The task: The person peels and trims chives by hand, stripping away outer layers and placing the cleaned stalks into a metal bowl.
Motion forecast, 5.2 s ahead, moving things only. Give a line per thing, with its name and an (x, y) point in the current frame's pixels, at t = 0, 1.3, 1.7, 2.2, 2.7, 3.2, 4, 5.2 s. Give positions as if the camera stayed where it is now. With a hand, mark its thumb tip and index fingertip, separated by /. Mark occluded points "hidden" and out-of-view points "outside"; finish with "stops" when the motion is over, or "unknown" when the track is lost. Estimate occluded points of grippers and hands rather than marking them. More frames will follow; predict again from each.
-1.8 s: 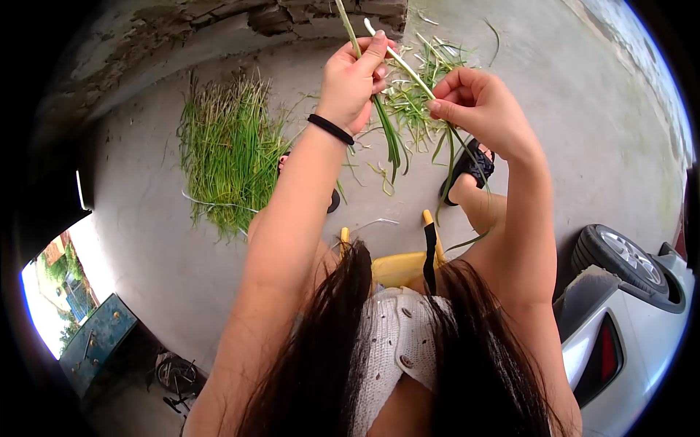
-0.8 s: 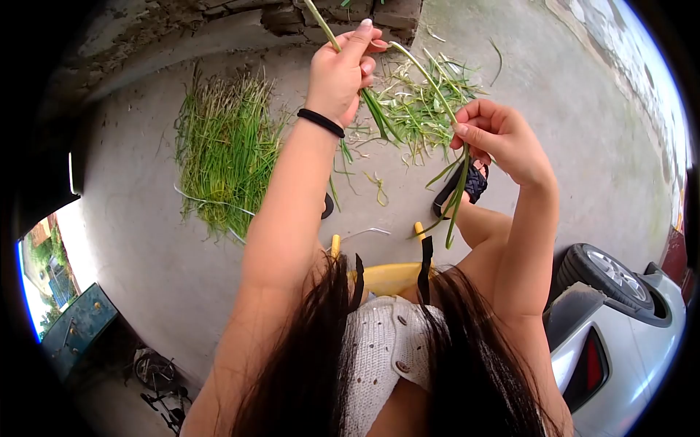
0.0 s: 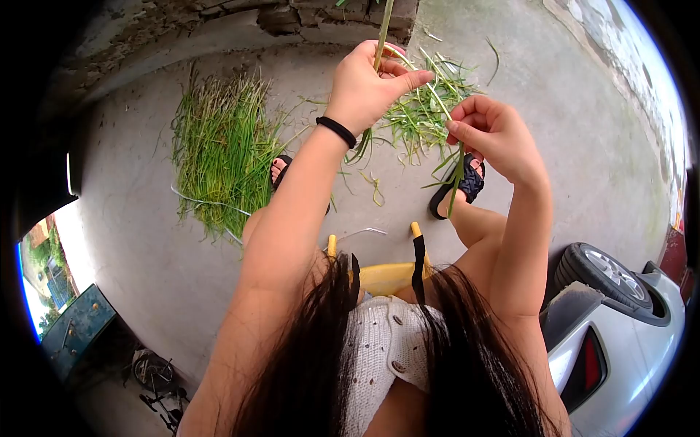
green chive stalk: (447, 116) (464, 113) (463, 101) (427, 88) (395, 73) (381, 60) (382, 64) (363, 43)
green chive stalk: (377, 63) (324, 64) (422, 103) (388, 82) (344, 66) (333, 62) (340, 64) (331, 47)
left hand: (420, 60)/(408, 62) (336, 31)/(333, 20) (453, 108)/(453, 107) (413, 61)/(425, 56) (350, 22)/(361, 13) (324, 11)/(336, 1) (330, 11)/(345, 0) (358, 29)/(374, 22)
right hand: (454, 123)/(454, 124) (469, 120)/(466, 120) (479, 78)/(469, 74) (450, 87)/(425, 94) (452, 104)/(430, 104) (445, 113)/(428, 111) (421, 124)/(418, 122) (391, 77)/(388, 73)

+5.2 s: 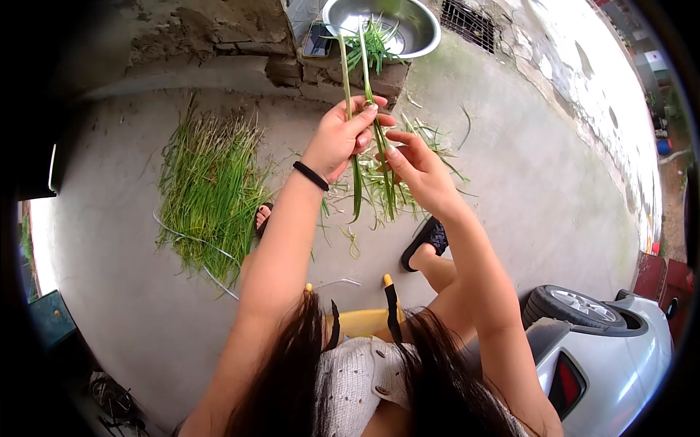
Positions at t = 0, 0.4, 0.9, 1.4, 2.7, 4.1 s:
green chive stalk: (374, 118) (413, 65) hidden hidden hidden hidden
green chive stalk: (350, 118) (349, 132) (385, 159) (411, 167) (406, 166) (419, 161)
left hand: (373, 107)/(384, 102) (343, 97)/(364, 104) (386, 121)/(407, 127) (415, 141)/(424, 151) (412, 146)/(416, 153) (420, 159)/(418, 153)
right hand: (392, 148)/(388, 143) (401, 39)/(396, 47) (387, 163)/(394, 150) (415, 164)/(412, 168) (536, 137)/(533, 140) (465, 142)/(470, 136)

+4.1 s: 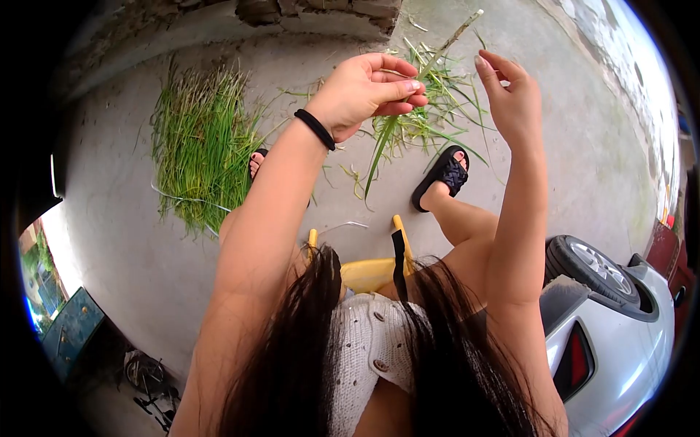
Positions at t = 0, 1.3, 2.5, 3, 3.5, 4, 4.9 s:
green chive stalk: (415, 85) (413, 73) (419, 77) (424, 78) (430, 82) (422, 82) (435, 74)
left hand: (414, 83)/(413, 76) (409, 70)/(395, 66) (417, 73)/(407, 69) (420, 76)/(400, 71) (425, 80)/(413, 74) (421, 82)/(420, 72) (427, 83)/(426, 77)
right hand: (480, 61)/(485, 56) (428, 70)/(422, 69) (430, 66)/(424, 68) (431, 68)/(436, 72) (472, 63)/(460, 76) (605, 84)/(597, 83) (454, 72)/(447, 65)

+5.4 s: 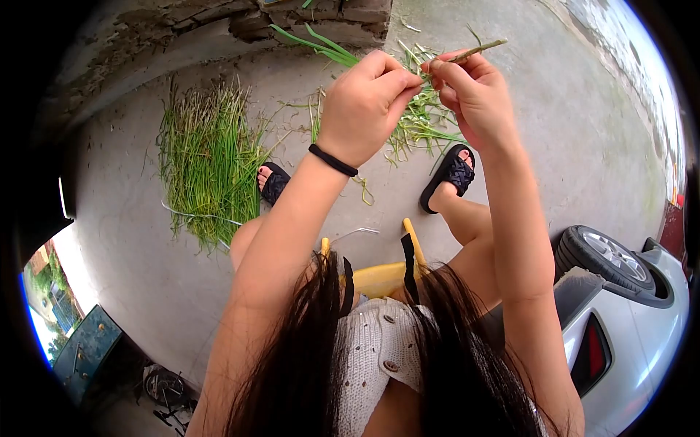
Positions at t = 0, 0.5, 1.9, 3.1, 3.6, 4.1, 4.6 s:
green chive stalk: (422, 75) (427, 79) (424, 79) (417, 75) (418, 76) (418, 77) (414, 92)
left hand: (411, 89)/(415, 80) (416, 83)/(417, 76) (417, 83)/(420, 96) (413, 77)/(426, 93) (412, 81)/(417, 88) (412, 81)/(421, 84) (403, 78)/(413, 65)
right hand: (439, 64)/(437, 60) (487, 46)/(488, 44) (448, 56)/(440, 56) (426, 71)/(424, 76) (428, 73)/(425, 78) (432, 75)/(425, 75) (424, 81)/(423, 83)

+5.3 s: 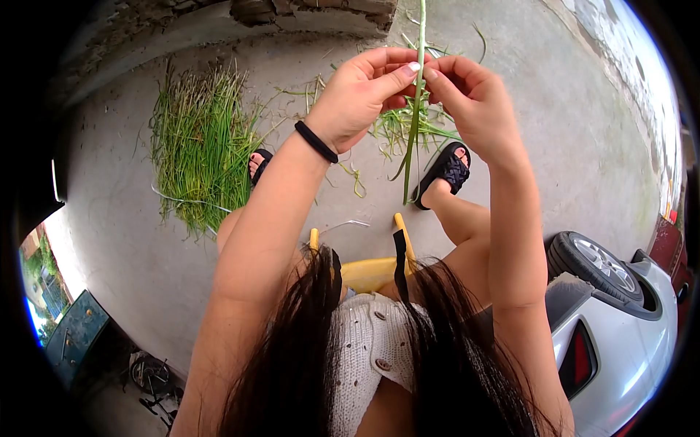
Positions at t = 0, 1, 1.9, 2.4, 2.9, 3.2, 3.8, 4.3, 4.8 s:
green chive stalk: (420, 79) (415, 84) (418, 78) (421, 87) (421, 85) (383, 68) (310, 82) (287, 74) (283, 69)
left hand: (412, 69)/(422, 57) (416, 72)/(429, 72) (419, 69)/(426, 85) (419, 80)/(426, 95) (419, 77)/(426, 92) (379, 37)/(402, 52) (253, 8)/outside (205, 21)/(219, 8) (199, 23)/(217, 8)
right hand: (429, 71)/(425, 75) (497, 39)/(479, 34) (514, 42)/(490, 48) (532, 43)/(515, 46) (518, 41)/(508, 57) (500, 45)/(488, 53) (371, 111)/(339, 122) (389, 121)/(360, 125) (403, 132)/(377, 128)

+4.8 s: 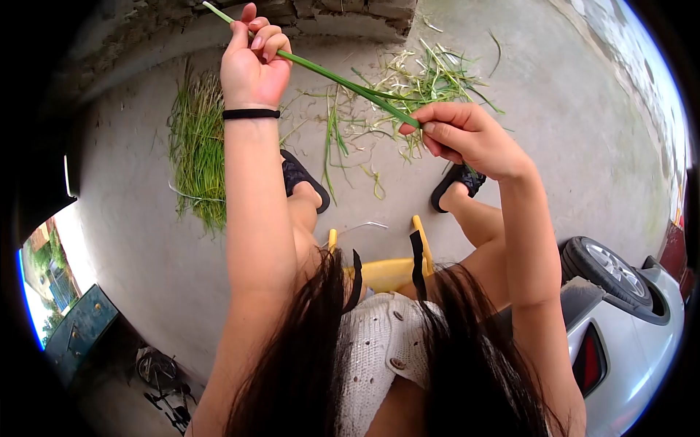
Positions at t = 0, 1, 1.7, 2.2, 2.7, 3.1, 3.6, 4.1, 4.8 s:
leafy chive stalk with dry base: (338, 131) (338, 131) (341, 127) (386, 108) (494, 87) (483, 90) (489, 86) (470, 96) (467, 90)
thin chive stalk: (327, 144) (327, 144) (336, 130) (386, 116) (439, 115) (423, 113) (417, 91) (419, 106) (417, 109)
left hand: (231, 21)/(251, 7) (336, 1)/outside (342, 122)/(333, 121) (385, 111)/(381, 106) (450, 90)/(451, 86) (436, 53)/(452, 85) (432, 62)/(440, 81) (478, 94)/(468, 86) (470, 87)/(466, 87)
right hand: (432, 134)/(408, 130) (477, 157)/(482, 149) (427, 177)/(435, 161) (451, 126)/(459, 123) (507, 62)/(495, 67) (502, 53)/(496, 66) (521, 55)/(503, 57) (501, 62)/(480, 68) (533, 64)/(524, 64)

